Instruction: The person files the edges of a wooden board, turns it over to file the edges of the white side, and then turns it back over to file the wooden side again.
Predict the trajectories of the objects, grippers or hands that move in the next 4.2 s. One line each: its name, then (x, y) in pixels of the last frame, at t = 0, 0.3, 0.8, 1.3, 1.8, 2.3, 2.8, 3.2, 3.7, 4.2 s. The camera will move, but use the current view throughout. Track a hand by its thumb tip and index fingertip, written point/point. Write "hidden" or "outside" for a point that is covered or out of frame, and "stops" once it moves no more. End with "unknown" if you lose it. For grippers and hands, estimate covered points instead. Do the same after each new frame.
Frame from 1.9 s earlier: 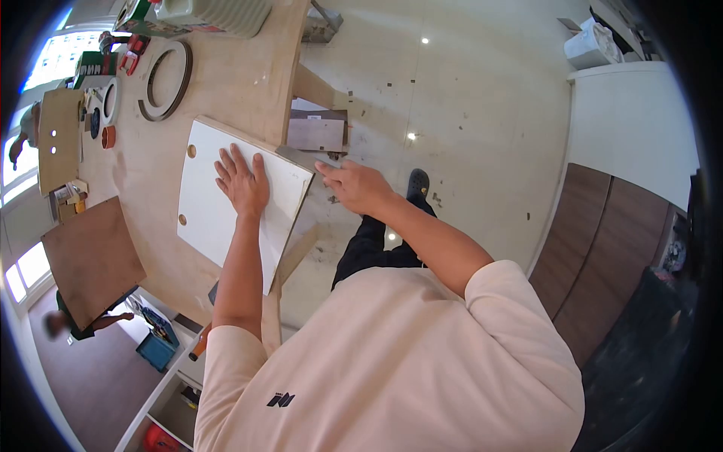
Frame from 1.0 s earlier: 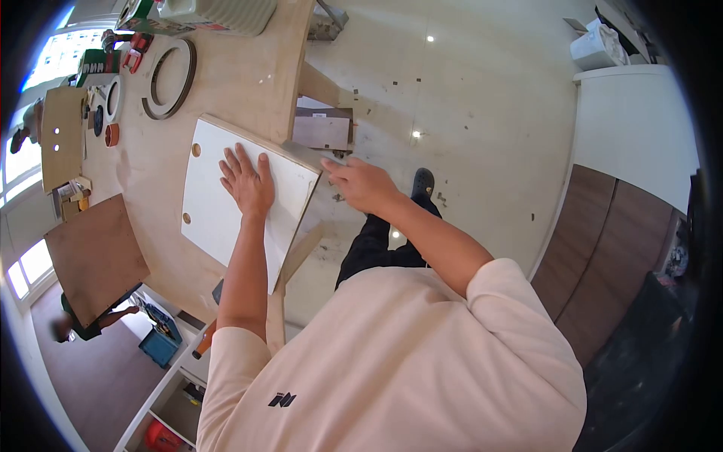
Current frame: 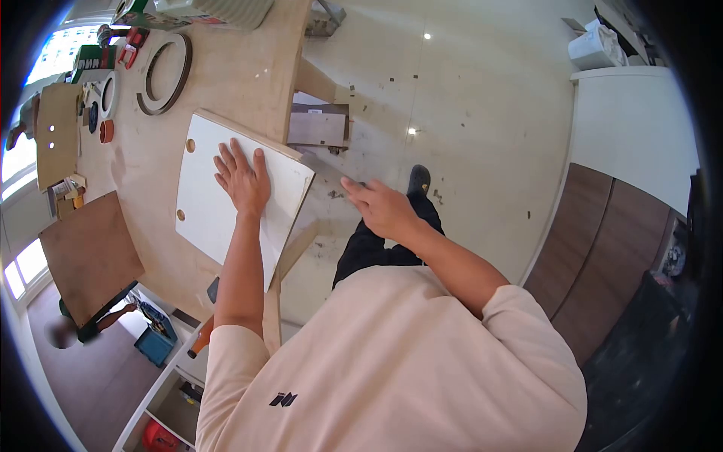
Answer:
white and wood-grain board: (239, 198) (242, 195) (247, 200) (255, 202) stops
flat metal file: (346, 182) (363, 164) (365, 181) (371, 201) (366, 190) (362, 191) (361, 199) (367, 177) (390, 185) (370, 202)
left hand: (259, 152)/(230, 141) (315, 181)/(296, 150) (309, 152)/(305, 153) (289, 159)/(271, 133) unknown
right hand: (351, 198)/(341, 179) (368, 180)/(362, 160) (370, 196)/(364, 181) (378, 214)/(371, 198) (372, 203)/(364, 185) (370, 209)/(361, 191) (366, 213)/(358, 194) (372, 188)/(366, 172) (394, 200)/(388, 184) (378, 217)/(368, 201)

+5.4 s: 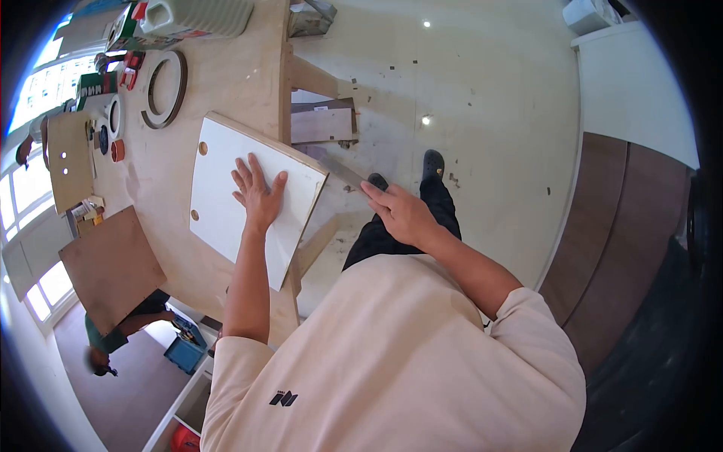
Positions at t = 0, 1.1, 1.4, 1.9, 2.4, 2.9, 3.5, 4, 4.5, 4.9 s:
white and wood-grain board: (253, 195) (249, 201) (247, 204) (242, 214) (242, 215) (242, 211) (243, 216) (244, 217) (243, 218) (246, 208)
flat metal file: (364, 185) (326, 163) (389, 173) (389, 170) (369, 188) (346, 185) (414, 157) (400, 171) (397, 183) (384, 197)
left hand: (287, 173)/(249, 156) (287, 173)/(250, 156) (327, 187)/(289, 156) (327, 172)/(292, 149) (313, 208)/(280, 186) (316, 207)/(289, 184) (326, 180)/(302, 162) (328, 176)/(285, 166) (293, 183)/(264, 182) (224, 230)/(209, 237)
right hand: (373, 206)/(364, 186) (336, 179)/(327, 161) (391, 188)/(386, 169) (395, 184)/(387, 164) (375, 203)/(367, 183) (349, 198)/(343, 178) (417, 171)/(412, 147) (411, 187)/(400, 165) (401, 200)/(399, 174) (374, 217)/(378, 188)

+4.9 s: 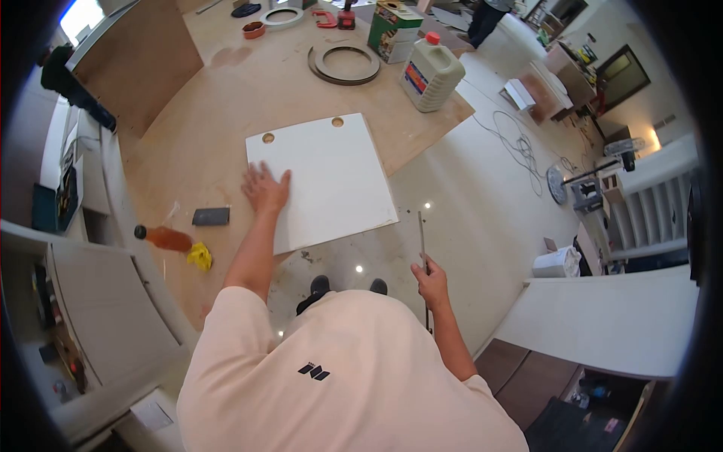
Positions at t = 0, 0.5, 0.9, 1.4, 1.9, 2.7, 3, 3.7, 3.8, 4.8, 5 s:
white and wood-grain board: (321, 183) (322, 180) (322, 176) (321, 172) (321, 173) (308, 107) (342, 165) (328, 174) (328, 173) (315, 184) (316, 185)
flat metal file: (425, 259) (400, 221) (396, 217) (392, 222) (441, 273) (469, 293) (480, 278) (452, 246) (448, 246) (439, 296) (416, 280)
left hand: (288, 174)/(262, 162) (297, 143)/(287, 124) (311, 129)/(293, 121) (313, 130)/(297, 124) (324, 140)/(299, 128) (296, 95)/(276, 87) (342, 187)/(345, 175) (355, 216)/(356, 189) (364, 217)/(364, 194) (303, 205)/(291, 183) (275, 199)/(254, 184)
right hand: (413, 264)/(419, 254) (384, 225)/(399, 227) (380, 225)/(396, 223) (378, 229)/(389, 226) (427, 271)/(434, 276) (460, 294)/(466, 297) (470, 278)/(477, 280) (444, 248)/(447, 243) (442, 247)/(444, 243) (436, 293)/(432, 287) (409, 285)/(412, 268)

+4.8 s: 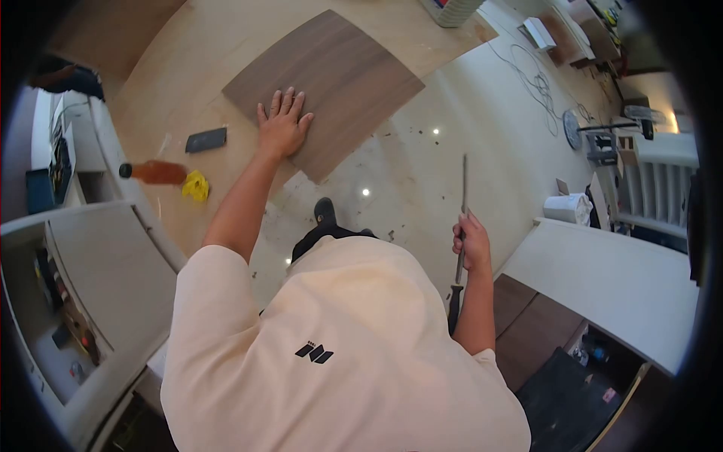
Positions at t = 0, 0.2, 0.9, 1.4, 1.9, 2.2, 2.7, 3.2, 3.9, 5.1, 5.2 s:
flat metal file: (463, 220) (440, 200) (338, 169) (338, 184) (341, 217) (330, 186) (338, 217) (331, 201) (359, 195) (367, 156) (369, 130)
left hand: (310, 116)/(296, 93) (278, 111)/(253, 98) (292, 106)/(285, 86) (287, 106)/(287, 87) (286, 107)/(286, 88) unknown
right hand: (460, 217)/(456, 210) (432, 205)/(435, 187) (339, 187)/(337, 166) (338, 202)/(337, 182) (339, 231)/(337, 212) (330, 207)/(329, 187) (336, 226)/(334, 209) (330, 215)/(329, 197) (356, 210)/(356, 193) (367, 169)/(366, 152) (369, 152)/(368, 135)

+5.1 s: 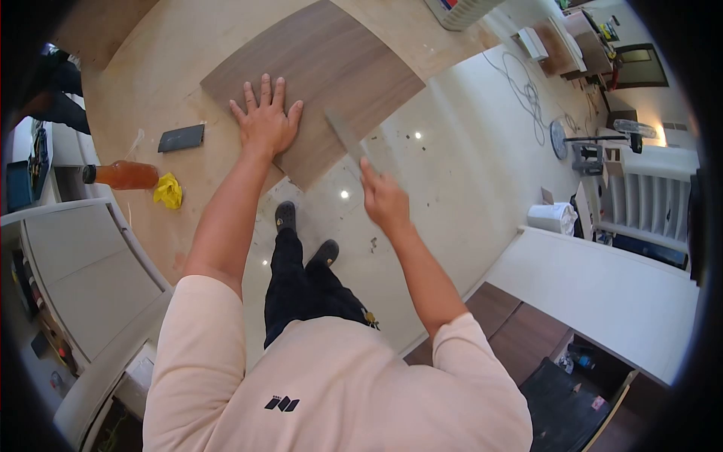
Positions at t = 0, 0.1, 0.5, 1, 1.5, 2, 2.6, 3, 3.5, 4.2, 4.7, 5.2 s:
flat metal file: (364, 164) (368, 135) (353, 154) (343, 215) (343, 215) (325, 181) (329, 218) (338, 212) (363, 206) (374, 137) (381, 126) (389, 144)
right hand: (363, 179)/(363, 159) (366, 160)/(365, 140) (351, 172)/(351, 149) (342, 232)/(339, 213) (344, 231)/(340, 211) (327, 201)/(323, 179) (331, 233)/(326, 214) (338, 228)/(335, 208) (363, 222)/(361, 201) (374, 159)/(374, 138) (381, 146)/(380, 127) (387, 159)/(386, 142)

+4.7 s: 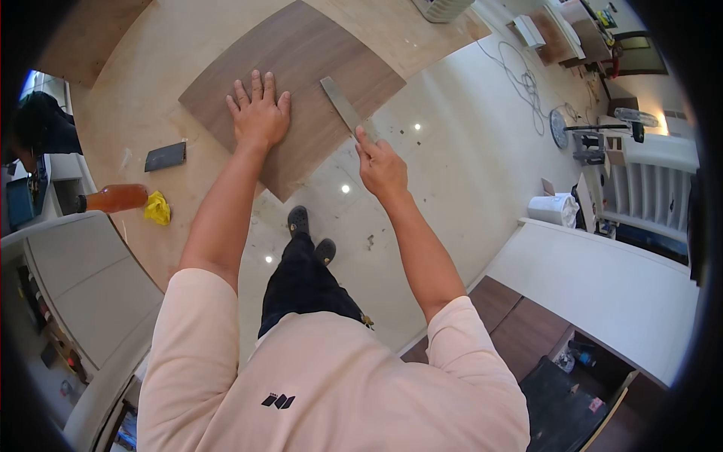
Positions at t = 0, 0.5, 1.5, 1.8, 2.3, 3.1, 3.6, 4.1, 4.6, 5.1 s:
flat metal file: (358, 132) (366, 151) (354, 157) (392, 152) (385, 161) (388, 147) (377, 143) (370, 118) (369, 157) (371, 162)
left hand: (285, 97)/(266, 75) (285, 94)/(267, 74) (286, 96)/(268, 75) (286, 88)/(265, 72) (300, 78)/(276, 62) (301, 79)/(277, 61) (301, 88)/(279, 69) unknown
right hand: (359, 153)/(356, 133) (365, 167)/(363, 148) (356, 176)/(353, 156) (390, 171)/(388, 152) (384, 172)/(381, 153) (386, 155)/(384, 137) (375, 161)/(374, 143) (370, 137)/(369, 116) (370, 176)/(367, 157) (371, 178)/(368, 159)

